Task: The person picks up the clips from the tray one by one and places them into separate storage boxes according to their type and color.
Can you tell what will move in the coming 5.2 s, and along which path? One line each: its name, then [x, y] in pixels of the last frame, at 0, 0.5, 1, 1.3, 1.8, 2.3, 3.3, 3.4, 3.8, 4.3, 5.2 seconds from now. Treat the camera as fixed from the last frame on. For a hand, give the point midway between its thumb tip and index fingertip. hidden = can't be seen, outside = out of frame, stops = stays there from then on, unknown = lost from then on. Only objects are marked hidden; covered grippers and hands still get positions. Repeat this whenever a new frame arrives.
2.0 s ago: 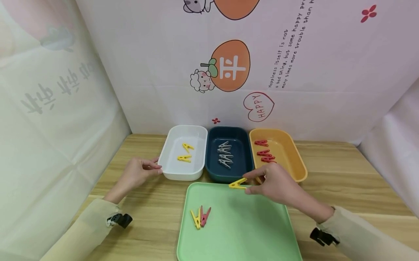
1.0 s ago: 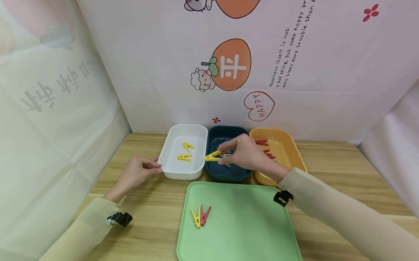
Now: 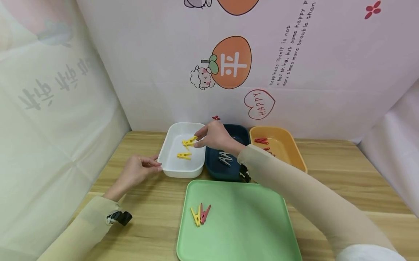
yellow plastic clip: [190, 142] [188, 139] [182, 138] [181, 139] [182, 151] stops
red plastic clip: [205, 215] [205, 215] [205, 215] [205, 215] [205, 215] [205, 215] [205, 215] [205, 215] [205, 215] [205, 215] [217, 213]
right hand: [198, 141] [195, 138] [188, 137] [187, 138] [186, 138] [198, 146] [230, 198] [235, 203] [238, 212] [218, 210] [227, 217]

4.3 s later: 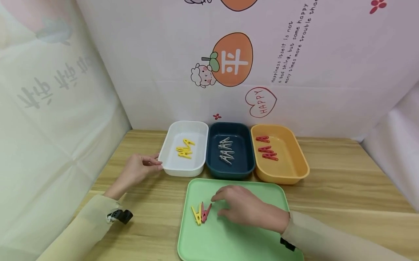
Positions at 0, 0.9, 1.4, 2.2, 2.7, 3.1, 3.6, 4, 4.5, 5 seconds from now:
red plastic clip: [206, 213] [218, 213] [217, 206] [223, 209] [234, 212] [235, 211] [242, 212] [246, 212] [249, 211] [252, 212]
right hand: [219, 209] [228, 217] [225, 209] [231, 213] [242, 216] [244, 216] [250, 216] [256, 216] [260, 216] [261, 215]

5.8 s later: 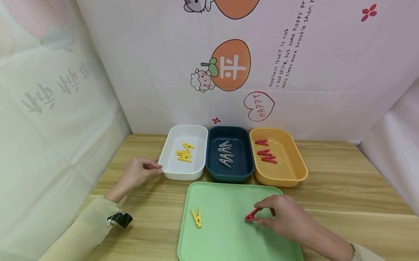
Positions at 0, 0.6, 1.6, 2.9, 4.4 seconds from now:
red plastic clip: [252, 215] [247, 209] [252, 166] [266, 137] [265, 145]
right hand: [258, 217] [253, 209] [264, 165] [275, 135] [263, 171]

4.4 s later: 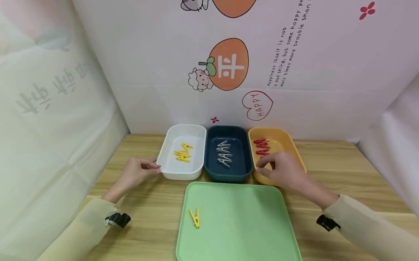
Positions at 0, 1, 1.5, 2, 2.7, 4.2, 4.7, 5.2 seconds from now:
yellow plastic clip: [196, 219] [196, 219] [212, 226] [213, 224] [230, 223] [254, 219] [252, 208] [239, 186]
right hand: [261, 170] [203, 219] [220, 228] [221, 225] [239, 225] [264, 219] [260, 209] [249, 185]

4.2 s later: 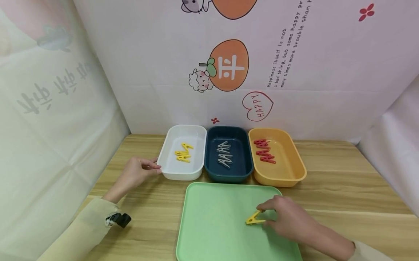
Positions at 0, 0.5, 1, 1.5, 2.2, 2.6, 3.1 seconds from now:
yellow plastic clip: [254, 219] [252, 209] [239, 186] [218, 161] [195, 144] [184, 143] [181, 146]
right hand: [264, 220] [260, 209] [249, 185] [230, 161] [202, 144] [191, 143] [186, 146]

